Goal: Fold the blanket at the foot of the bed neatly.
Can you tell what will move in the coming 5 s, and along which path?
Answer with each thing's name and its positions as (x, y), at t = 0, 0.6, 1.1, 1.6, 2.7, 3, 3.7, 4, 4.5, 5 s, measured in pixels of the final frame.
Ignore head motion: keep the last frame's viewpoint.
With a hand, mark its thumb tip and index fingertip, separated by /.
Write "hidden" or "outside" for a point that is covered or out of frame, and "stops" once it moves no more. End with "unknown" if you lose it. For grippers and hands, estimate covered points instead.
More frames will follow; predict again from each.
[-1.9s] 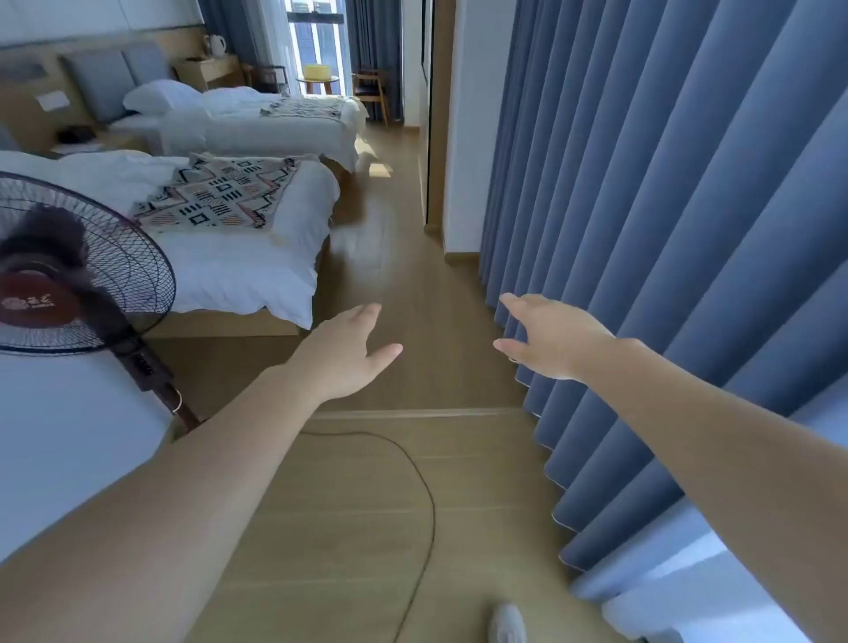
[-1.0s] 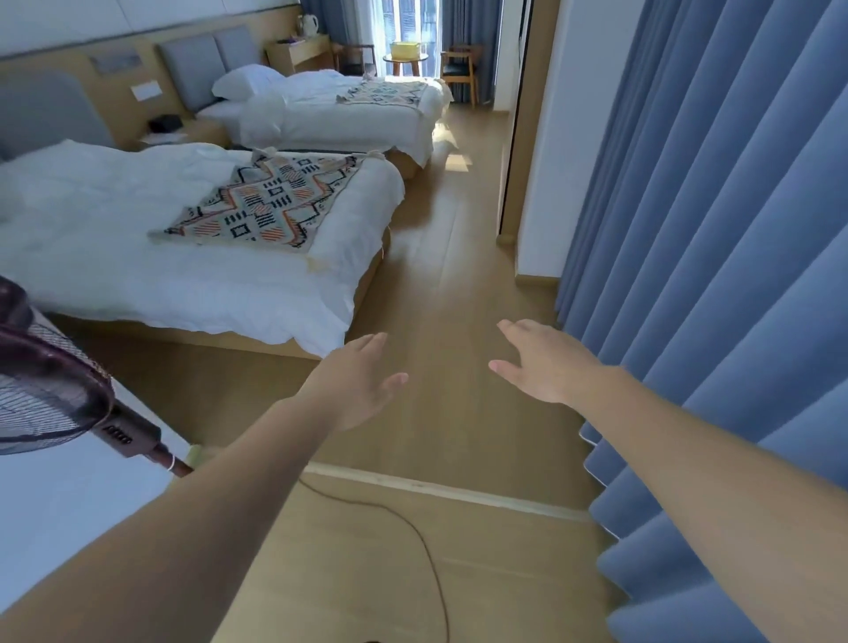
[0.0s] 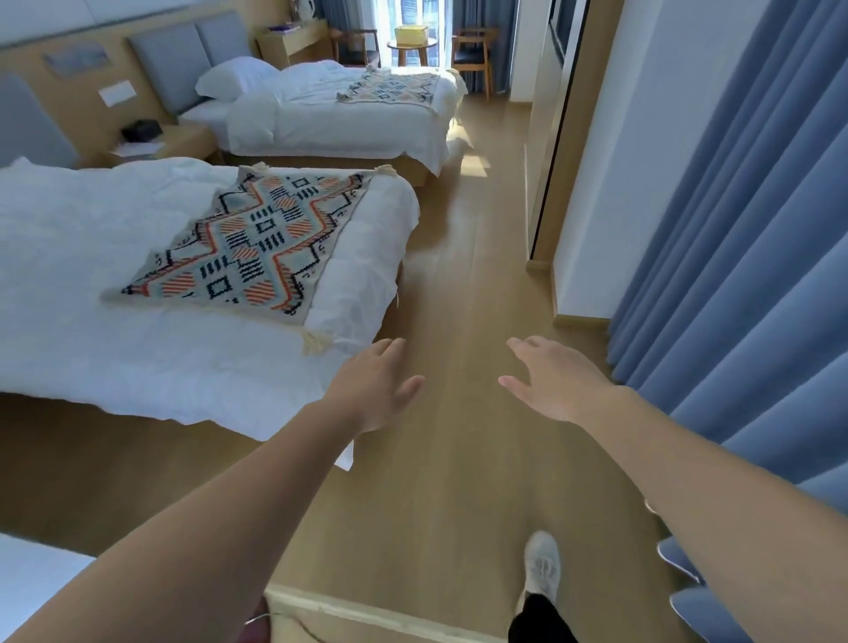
left hand: (421, 375)/(401, 335) (469, 251)/(444, 234) (431, 192)/(411, 182) (403, 162)/(388, 155) (362, 131)/(346, 133) (331, 125)/(316, 127) (280, 134)/(263, 135) (272, 157)/(256, 158) (257, 192)/(241, 192) (251, 197)/(235, 198)
right hand: (500, 375)/(509, 338) (527, 228)/(526, 215) (470, 178)/(471, 171) (437, 143)/(438, 140) (382, 113)/(376, 114) (353, 107)/(349, 109) (299, 121)/(295, 124) (288, 140)/(281, 141) (270, 177)/(256, 176) (250, 170)/(237, 168)

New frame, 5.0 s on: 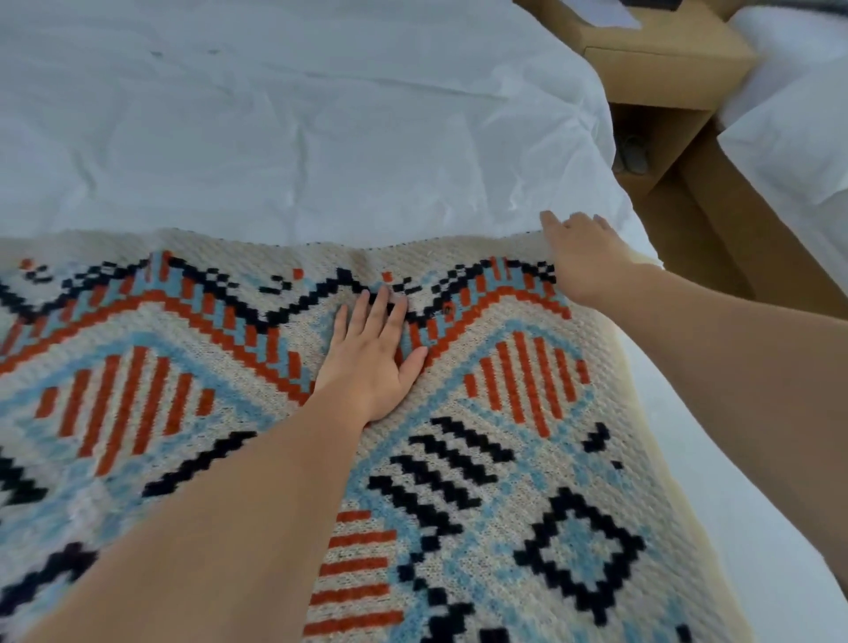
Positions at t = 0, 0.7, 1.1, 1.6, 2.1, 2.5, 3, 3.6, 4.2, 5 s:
patterned knit blanket with tassels: (238, 424) (239, 494) (144, 593) outside outside outside outside outside stops
left hand: (424, 341)/(399, 289) (307, 311)/(310, 304) (223, 392)/(232, 418) outside outside outside outside outside outside unknown
right hand: (572, 260)/(551, 215) (658, 336)/(628, 340) (746, 412)/(694, 423) outside outside outside outside outside outside outside

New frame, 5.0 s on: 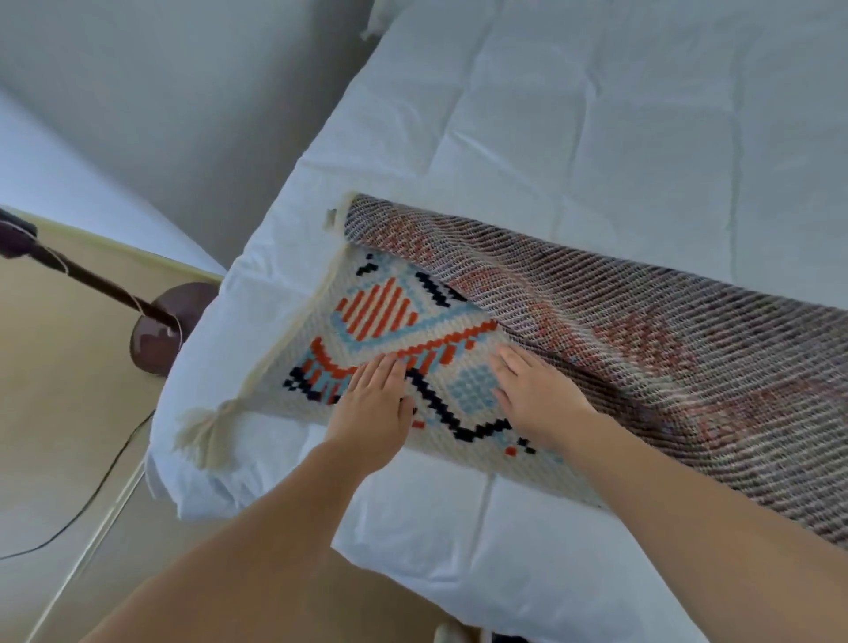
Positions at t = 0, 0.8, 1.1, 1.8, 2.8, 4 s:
patterned knit blanket with tassels: (623, 365) (623, 365) (623, 387) (618, 379) (595, 373) (559, 366)
left hand: (410, 389)/(400, 349) (412, 257)/(431, 222) (428, 248)/(448, 233) (439, 278)/(442, 270) (376, 328)/(370, 328) (274, 370)/(275, 370)
right hand: (494, 384)/(492, 346) (472, 286)/(479, 250) (495, 291)/(495, 264) (472, 293)/(486, 289) (451, 342)/(436, 339) (440, 415)/(428, 403)

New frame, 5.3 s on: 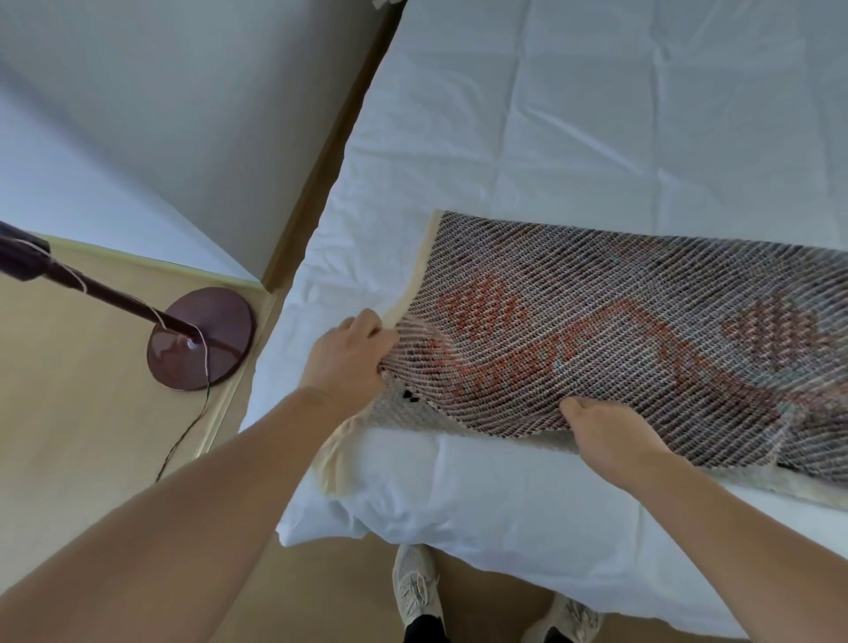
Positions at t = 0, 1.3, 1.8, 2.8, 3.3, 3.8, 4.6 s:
patterned knit blanket with tassels: (689, 351) (668, 358) (671, 369) (671, 369) (671, 369) (671, 369) (716, 383)
left hand: (367, 364)/(389, 345) (688, 450)/(740, 406) (671, 405)/(654, 358) outside outside outside outside
right hand: (590, 425)/(573, 420) outside/(832, 459) (806, 441)/(827, 398) outside outside outside outside

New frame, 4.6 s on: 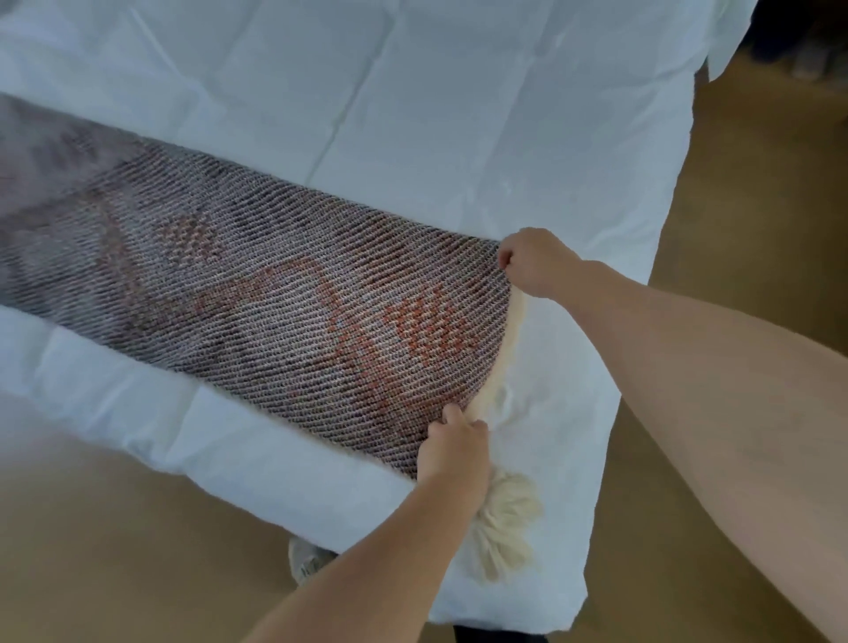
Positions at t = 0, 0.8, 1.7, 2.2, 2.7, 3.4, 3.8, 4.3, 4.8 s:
patterned knit blanket with tassels: (238, 285) (130, 264) outside outside outside outside (49, 216) stops
left hand: (463, 456)/(466, 421) outside outside outside outside outside outside (26, 227)/(42, 198) (74, 264)/(89, 229)
right hand: (517, 264)/(500, 273) (277, 28)/(279, 65) outside outside outside outside outside/(15, 107) (128, 166)/(177, 143) (109, 269)/(164, 243)

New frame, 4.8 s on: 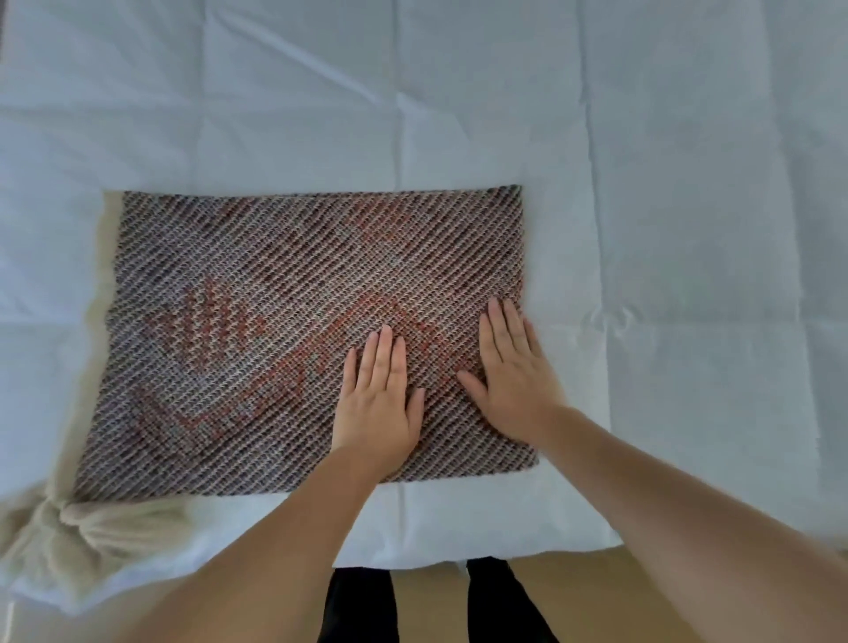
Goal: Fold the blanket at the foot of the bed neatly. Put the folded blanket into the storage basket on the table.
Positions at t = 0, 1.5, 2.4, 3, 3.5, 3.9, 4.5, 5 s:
patterned knit blanket with tassels: (311, 338) (210, 379) (144, 367) (153, 348) (153, 348) (153, 348) (156, 363) hidden
left hand: (418, 384)/(392, 335) (350, 490)/(341, 394) (50, 458)/(59, 431) (79, 401)/(71, 378) (110, 386)/(97, 335) (126, 328)/(92, 285) (92, 301)/(85, 287) unknown
right hand: (459, 372)/(488, 314) (305, 160)/(329, 92) (61, 206)/(87, 169) (89, 381)/(104, 318) (138, 292)/(146, 231) (225, 346)/(286, 304) (243, 315)/(276, 305) unknown

